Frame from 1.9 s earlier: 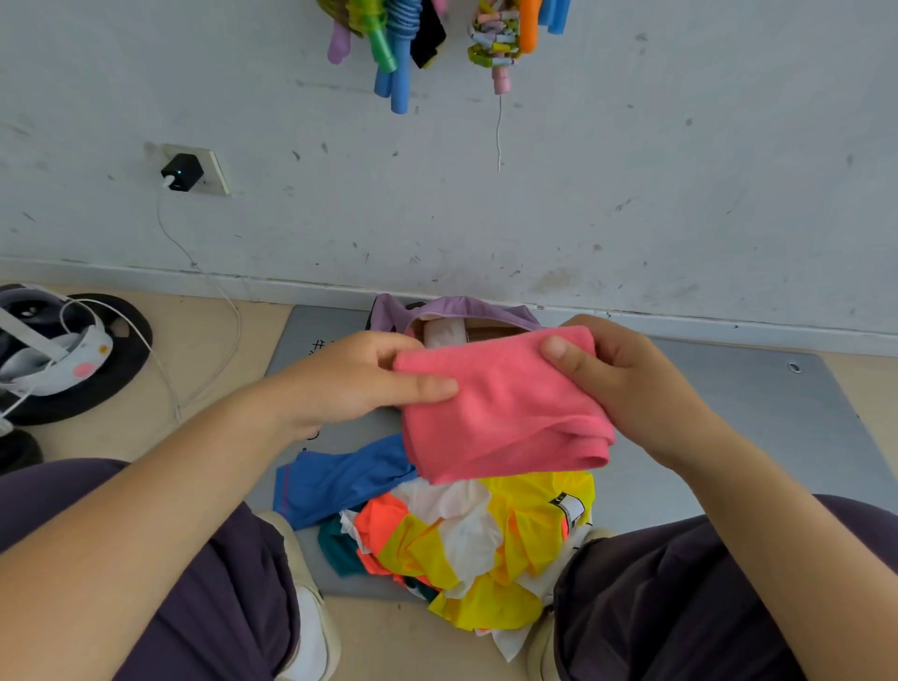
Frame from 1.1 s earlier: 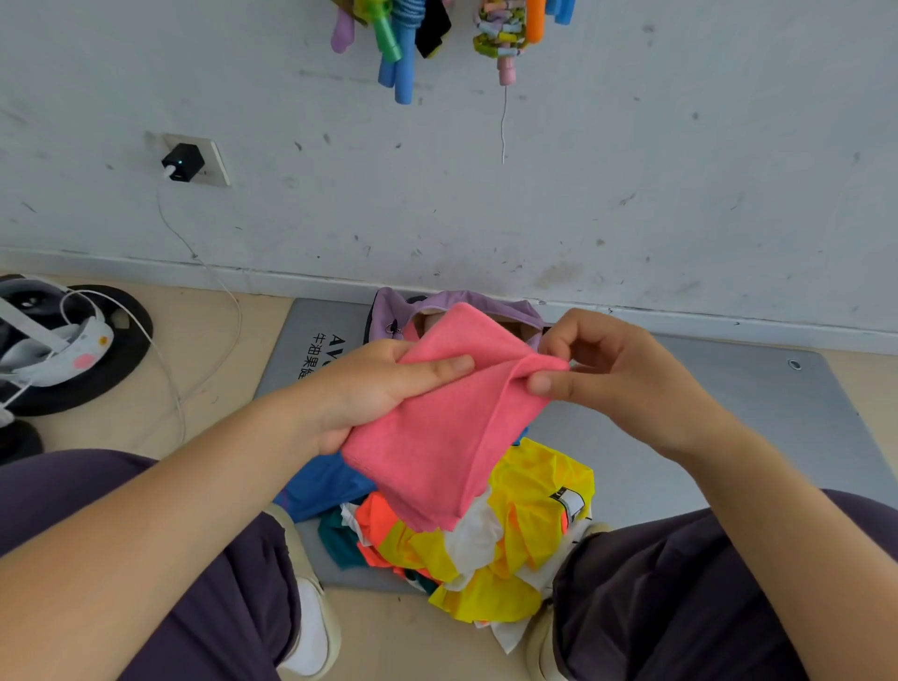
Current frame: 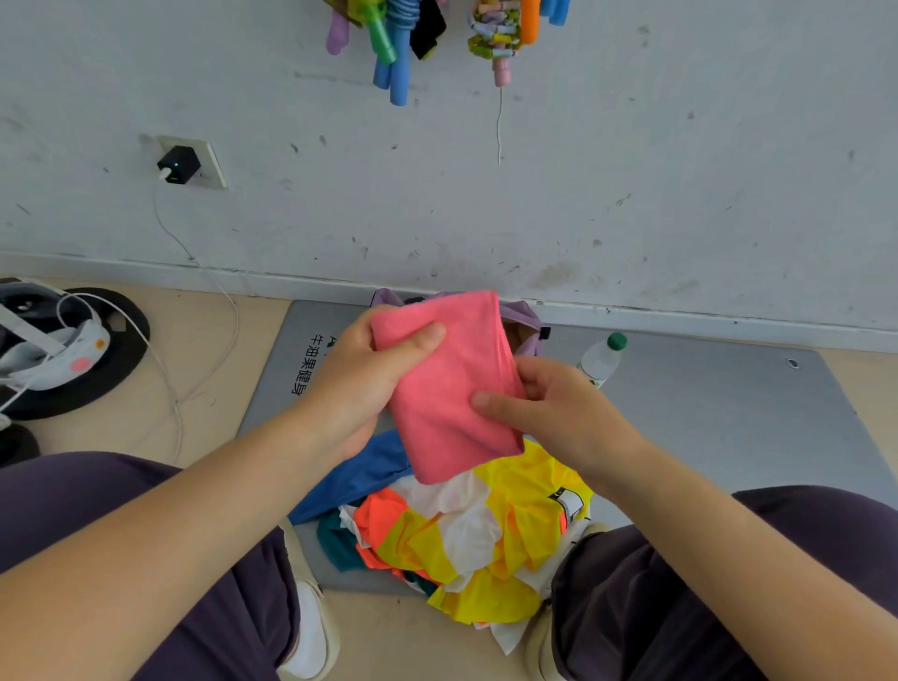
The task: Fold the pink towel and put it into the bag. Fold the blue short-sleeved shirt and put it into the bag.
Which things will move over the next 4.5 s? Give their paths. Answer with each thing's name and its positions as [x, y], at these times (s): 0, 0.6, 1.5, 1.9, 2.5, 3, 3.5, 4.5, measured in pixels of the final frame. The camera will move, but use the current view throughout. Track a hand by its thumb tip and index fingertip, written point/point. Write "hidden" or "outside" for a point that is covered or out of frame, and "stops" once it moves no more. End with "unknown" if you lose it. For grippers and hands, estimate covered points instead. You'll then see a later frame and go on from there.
pink towel: [449, 383] [500, 406] [500, 348] [481, 333] [480, 336] [488, 341] stops
blue short-sleeved shirt: [358, 475] [358, 475] [358, 475] [358, 475] [358, 475] [424, 400] [431, 368] hidden
left hand: [444, 325]/[431, 315] [455, 339]/[432, 318] [446, 352]/[439, 350] [442, 366]/[429, 364] [444, 367]/[430, 364] [456, 450]/[445, 448] [432, 345]/[430, 367] [643, 369]/[634, 345]
right hand: [470, 395]/[480, 392] [490, 359]/[492, 354] [495, 349]/[511, 354] [488, 334]/[497, 338] [477, 342]/[501, 337] [461, 437]/[474, 440] [459, 341]/[462, 354] [617, 337]/[550, 353]

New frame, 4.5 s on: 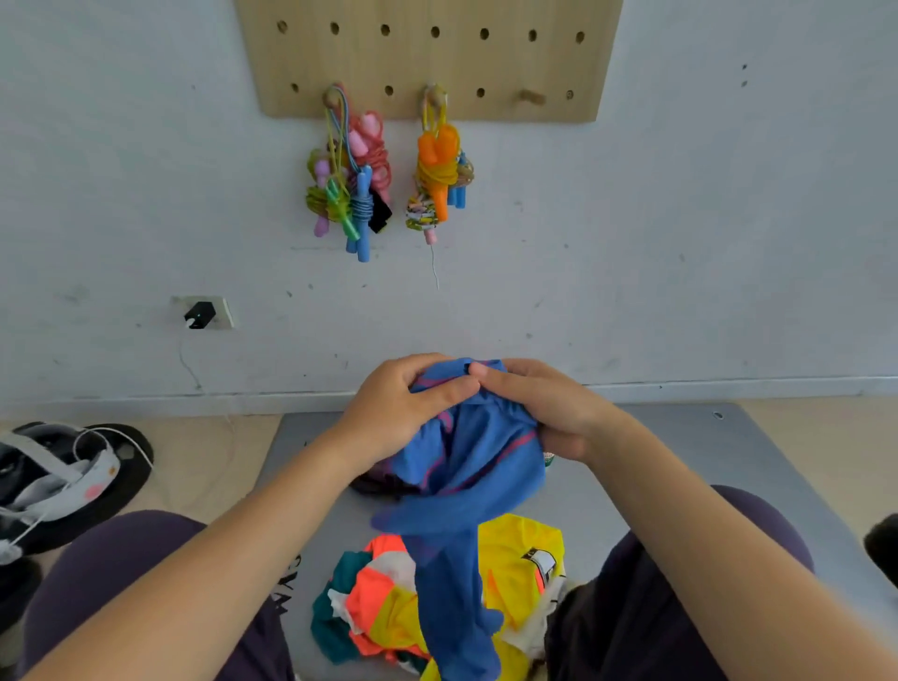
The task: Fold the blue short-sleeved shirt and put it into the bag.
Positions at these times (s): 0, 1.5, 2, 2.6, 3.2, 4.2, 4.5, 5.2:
blue short-sleeved shirt: [460, 484] [398, 501] [411, 506] [414, 497] [416, 506] [410, 525] [406, 512] [404, 524]
left hand: [476, 379]/[480, 372] [400, 403]/[402, 409] [408, 414]/[412, 421] [399, 413]/[378, 417] [382, 433]/[384, 435] [423, 463]/[430, 437] [432, 442]/[412, 457] [396, 421]/[388, 437]
right hand: [470, 369]/[447, 386] [449, 418]/[452, 441] [440, 421]/[427, 457] [459, 404]/[461, 404] [459, 414]/[457, 412] [430, 446]/[428, 441] [432, 438]/[431, 435] [437, 453]/[445, 464]

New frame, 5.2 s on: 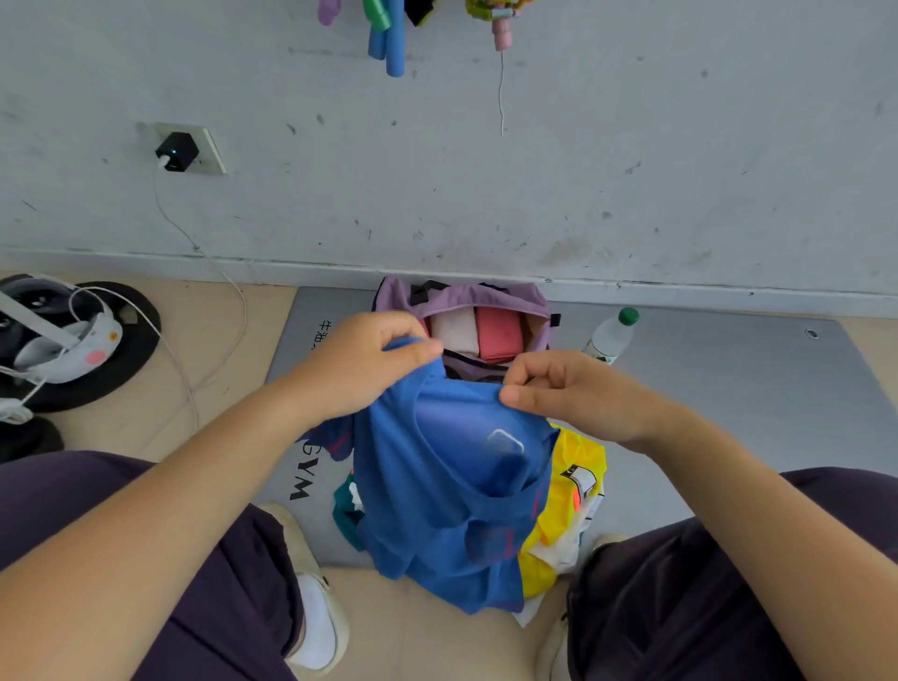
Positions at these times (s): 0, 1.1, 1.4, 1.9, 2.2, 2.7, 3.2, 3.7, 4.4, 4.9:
blue short-sleeved shirt: [445, 484] [451, 449] [477, 454] [460, 449] [475, 459] [489, 455] [478, 457] [476, 407] [509, 421] [459, 520]
left hand: [440, 340]/[427, 361] [349, 307]/[350, 315] [372, 337]/[374, 348] [364, 311]/[360, 323] [361, 305]/[357, 313] [399, 333]/[412, 349] [404, 396]/[392, 398] [405, 301]/[340, 292] [397, 284]/[395, 281] [414, 431]/[387, 432]
right hand: [498, 394]/[507, 408] [579, 377]/[590, 390] [600, 324]/[607, 348] [624, 304]/[619, 335] [594, 332]/[620, 369] [589, 330]/[596, 372] [588, 365]/[567, 385] [635, 279]/[616, 293] [686, 263]/[627, 302] [525, 417]/[547, 422]

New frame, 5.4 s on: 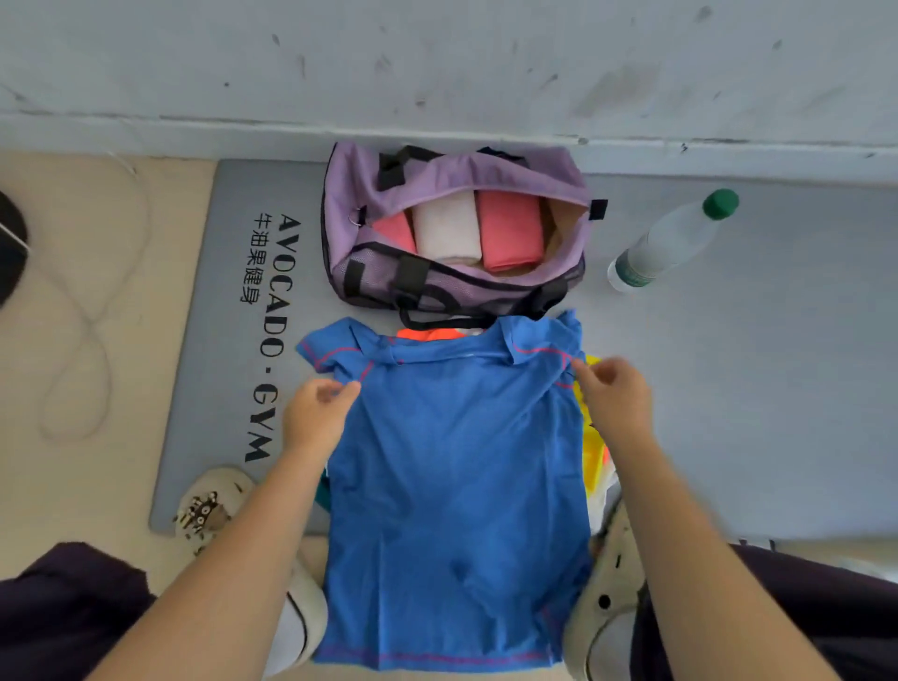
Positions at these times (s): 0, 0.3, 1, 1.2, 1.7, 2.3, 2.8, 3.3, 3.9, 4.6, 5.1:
blue short-sleeved shirt: [452, 494] [454, 491] [461, 441] [462, 387] [487, 305] [487, 412] [497, 359] [487, 368] [470, 433] [462, 451] [459, 469]
left hand: [356, 385]/[344, 393] [356, 420]/[345, 450] [274, 325]/[273, 315] [236, 269]/[243, 237] [168, 260]/[160, 246] [142, 267]/[144, 236] [177, 302]/[183, 294] [155, 204]/[146, 222] [306, 470]/[296, 454] [360, 472]/[345, 474] [353, 501]/[317, 533]
right hand: [571, 362]/[583, 383] [558, 417]/[569, 442] [652, 319]/[660, 311] [716, 258]/[712, 238] [849, 243]/[863, 242] [870, 279]/[881, 253] [845, 296]/[843, 312] [892, 204]/[864, 240] [635, 486]/[639, 473] [559, 474]/[576, 486] [553, 507]/[585, 508]

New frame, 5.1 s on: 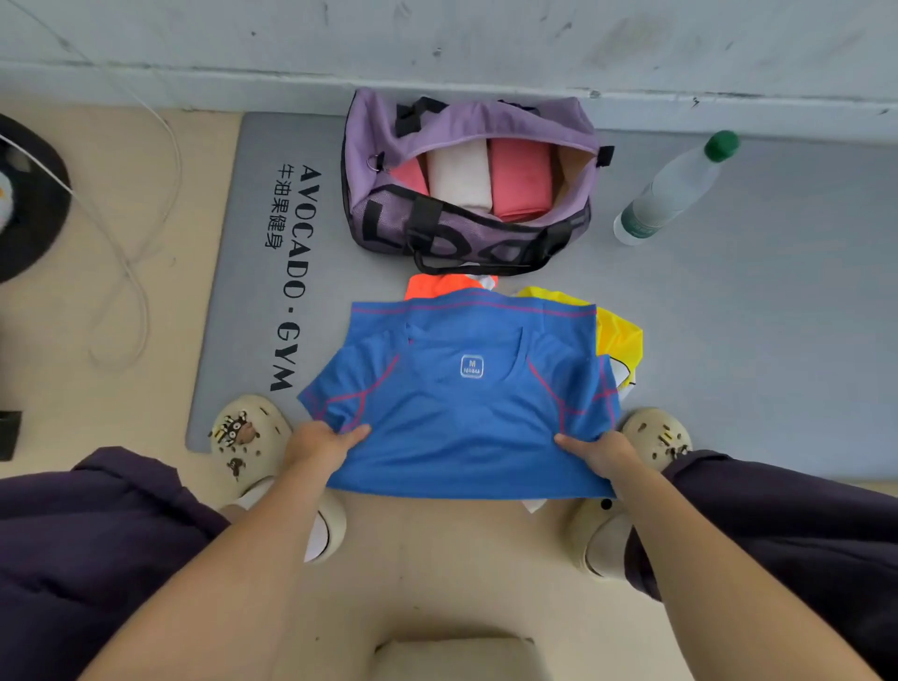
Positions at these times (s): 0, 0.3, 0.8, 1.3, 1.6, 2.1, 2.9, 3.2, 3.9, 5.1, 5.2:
blue short-sleeved shirt: [466, 400] [467, 406] [463, 397] [467, 385] [469, 392] [466, 392] [460, 387] [440, 389] [432, 394] [429, 448] [476, 632]
left hand: [369, 425]/[337, 451] [379, 359]/[360, 374] [392, 330]/[381, 344] [381, 299]/[380, 301] [452, 345]/[444, 346] [498, 434]/[489, 380] [429, 373]/[430, 384] [367, 450]/[362, 450] [360, 470]/[358, 460] unknown
right hand: [552, 435]/[583, 442] [565, 387]/[604, 379] [543, 350]/[578, 349] [553, 309]/[556, 313] [581, 331]/[589, 343] [560, 459]/[569, 467] [517, 387]/[515, 383] [488, 397]/[490, 402] [487, 397]/[489, 402] [744, 102]/[727, 107] unknown

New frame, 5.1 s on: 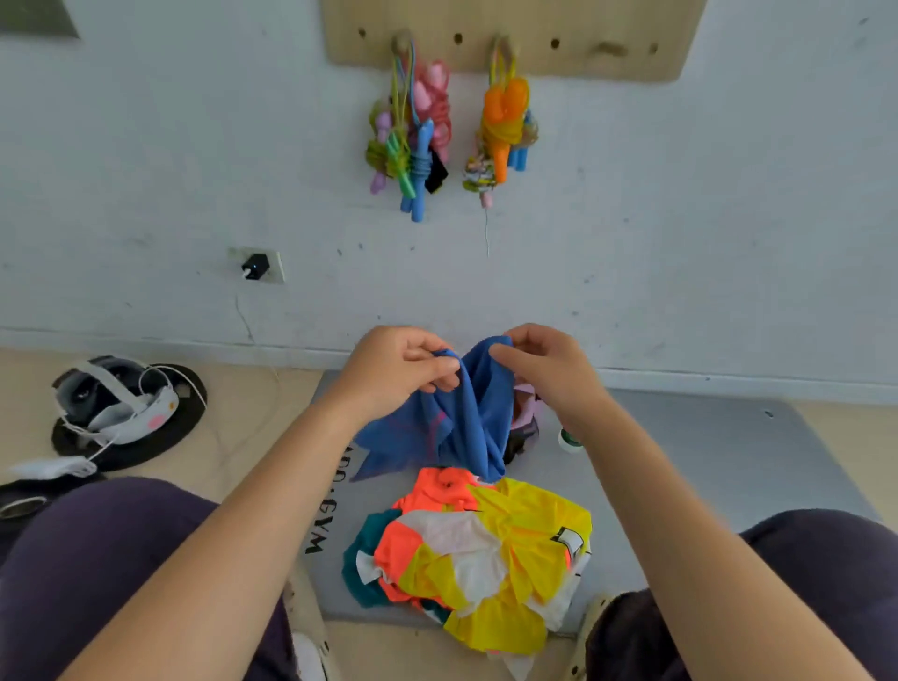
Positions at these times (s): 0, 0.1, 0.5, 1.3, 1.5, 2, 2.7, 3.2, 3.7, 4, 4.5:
blue short-sleeved shirt: [446, 417] [455, 421] [488, 448] [461, 462] [450, 434] [450, 431] [451, 416] [464, 428] [490, 424] [491, 447] [474, 415]
left hand: [454, 365]/[455, 359] [466, 342]/[470, 336] [486, 352]/[476, 345] [465, 394]/[457, 389] [442, 376]/[439, 372] [417, 375]/[413, 374] [416, 371]/[421, 365] [419, 389]/[425, 377] [417, 380]/[425, 391] [449, 403]/[449, 381] [415, 366]/[407, 375]
right hand: [494, 352]/[496, 354] [496, 328]/[497, 334] [499, 341]/[495, 350] [475, 430]/[468, 415] [497, 464]/[500, 463] [523, 407]/[533, 409] [551, 413]/[526, 416] [540, 408]/[547, 405] [540, 370]/[536, 382] [558, 356]/[553, 367] [540, 367]/[539, 378]

